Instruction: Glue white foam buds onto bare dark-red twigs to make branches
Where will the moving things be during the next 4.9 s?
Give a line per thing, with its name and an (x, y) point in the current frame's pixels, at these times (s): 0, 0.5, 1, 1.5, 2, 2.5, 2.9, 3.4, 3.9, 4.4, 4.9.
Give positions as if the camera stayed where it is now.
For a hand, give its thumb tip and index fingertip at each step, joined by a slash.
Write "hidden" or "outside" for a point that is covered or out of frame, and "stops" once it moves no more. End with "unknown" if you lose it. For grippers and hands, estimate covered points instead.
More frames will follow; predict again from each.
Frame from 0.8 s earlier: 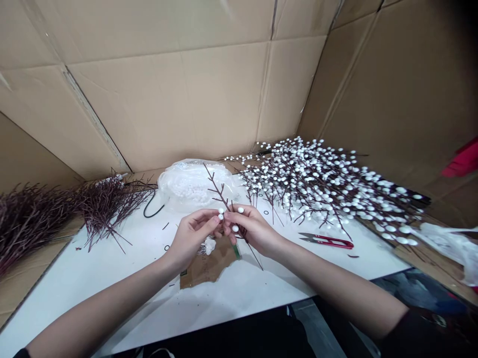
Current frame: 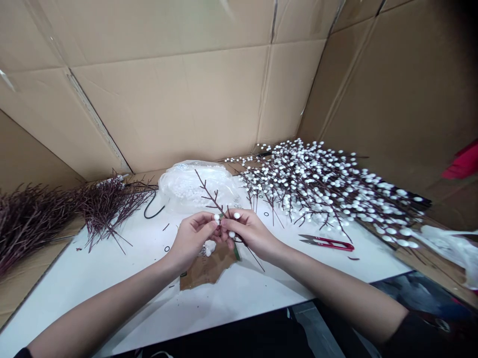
dark-red twig with white buds: (229, 220) (233, 217) (237, 213) (224, 223) (222, 244) (225, 240) (232, 237) (238, 233) (245, 232) stops
white foam bud: (217, 217) (221, 212) (224, 206) hidden hidden hidden hidden hidden hidden hidden hidden
left hand: (221, 221)/(222, 224) (220, 217)/(223, 217) (215, 210)/(219, 212) (219, 215)/(221, 217) (222, 222)/(224, 225) (214, 212)/(222, 212) (196, 198)/(200, 200) (191, 197)/(195, 196) (189, 196)/(194, 196) (193, 195)/(197, 197) (193, 198)/(195, 196)
right hand: (220, 221)/(226, 233) (225, 215)/(229, 227) (227, 210)/(231, 221) (223, 220)/(218, 230) (224, 221)/(218, 214) (228, 214)/(227, 215) (231, 211)/(232, 211) (232, 211)/(234, 211) (231, 211)/(233, 213) (230, 211)/(238, 220) (230, 213)/(236, 221)

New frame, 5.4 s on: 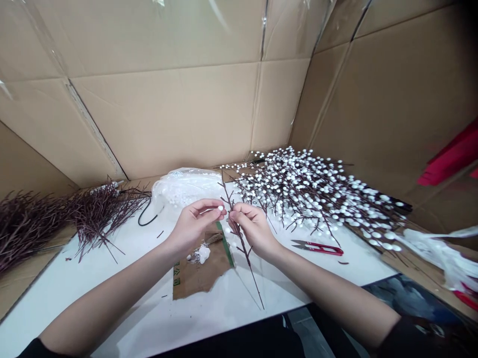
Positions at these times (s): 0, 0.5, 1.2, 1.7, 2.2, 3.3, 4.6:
dark-red twig with white buds: (240, 236) (240, 235) (241, 237) (240, 236) (240, 235) (242, 239) (230, 244)
left hand: (221, 210)/(222, 205) (223, 211)/(224, 207) (223, 213)/(225, 210) (223, 213)/(225, 211) (223, 213)/(226, 210) (220, 212)/(223, 209) (178, 205)/(182, 204)

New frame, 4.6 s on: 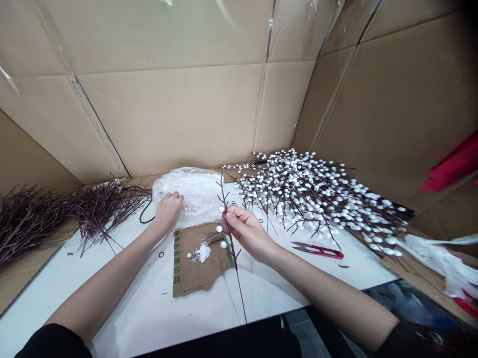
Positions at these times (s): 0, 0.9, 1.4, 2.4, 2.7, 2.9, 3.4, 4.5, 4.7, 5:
dark-red twig with white buds: (232, 244) (231, 238) (231, 235) (234, 231) (235, 231) (237, 233) (239, 229) (227, 225) (227, 227) (224, 230)
left hand: (180, 203)/(183, 203) (177, 203)/(180, 201) (181, 202)/(184, 202) (221, 213)/(222, 209) (221, 213)/(223, 210) (222, 216)/(224, 214) (226, 216)/(231, 214) (220, 211)/(223, 210) stops
right hand: (227, 213)/(229, 227) (227, 210)/(230, 224) (227, 210)/(230, 223) (227, 211)/(234, 219) (226, 211)/(236, 220) (227, 210)/(235, 219) (231, 206)/(233, 214) (235, 205)/(230, 206) (229, 209)/(229, 206) (228, 208)/(228, 207)

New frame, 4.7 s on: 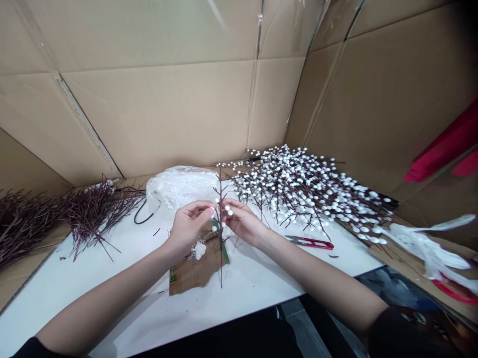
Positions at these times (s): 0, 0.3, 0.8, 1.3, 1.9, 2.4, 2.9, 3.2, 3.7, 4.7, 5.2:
dark-red twig with white buds: (221, 224) (218, 227) (219, 229) (236, 232) stops
right hand: (223, 206)/(222, 203) (221, 206)/(221, 204) (223, 206)/(226, 207) (227, 202)/(227, 212) (223, 204)/(227, 215) (221, 208)/(225, 221) stops

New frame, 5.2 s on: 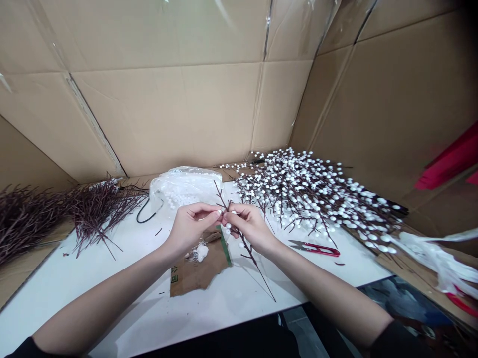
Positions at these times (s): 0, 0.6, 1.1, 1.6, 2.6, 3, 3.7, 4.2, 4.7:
dark-red twig with white buds: (241, 236) (235, 230) (238, 230) (239, 237) (240, 243) (225, 254) (223, 262) stops
white foam bud: hidden hidden hidden hidden (189, 208) (191, 225) (193, 230) stops
left hand: (221, 214)/(221, 211) (217, 208)/(217, 205) (190, 203)/(192, 204) (174, 203)/(177, 204) (192, 210)/(190, 205) (192, 225)/(195, 223) (193, 231)/(196, 229) (195, 232)/(196, 230) (196, 234)/(196, 232)
right hand: (224, 215)/(227, 225) (228, 206)/(226, 213) (229, 206)/(227, 208) (222, 213)/(231, 221) (218, 216)/(218, 232) (201, 227)/(207, 242) (199, 233)/(215, 246) (200, 235)/(211, 250) (199, 236)/(212, 252)

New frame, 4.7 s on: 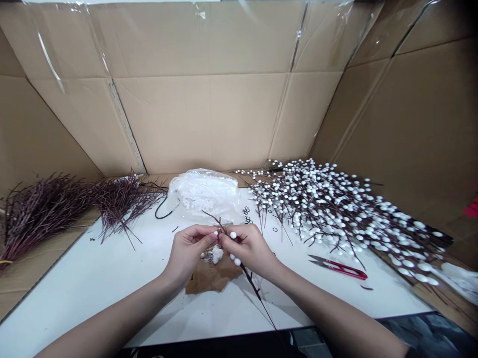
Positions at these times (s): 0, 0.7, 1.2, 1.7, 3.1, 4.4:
dark-red twig with white buds: (243, 266) (243, 265) (247, 262) (253, 261) (250, 268) (249, 271)
white foam bud: (216, 234) (218, 230) (221, 228) (228, 233) (221, 249) (220, 253)
left hand: (218, 235)/(217, 233) (220, 234)/(219, 232) (205, 211)/(206, 214) (200, 214)/(202, 215) (221, 243)/(219, 239) (221, 249)/(220, 246)
right hand: (221, 237)/(233, 254) (222, 234)/(231, 253) (225, 231)/(231, 247) (230, 232)/(227, 247) (224, 249)/(227, 261) (222, 253)/(226, 266)

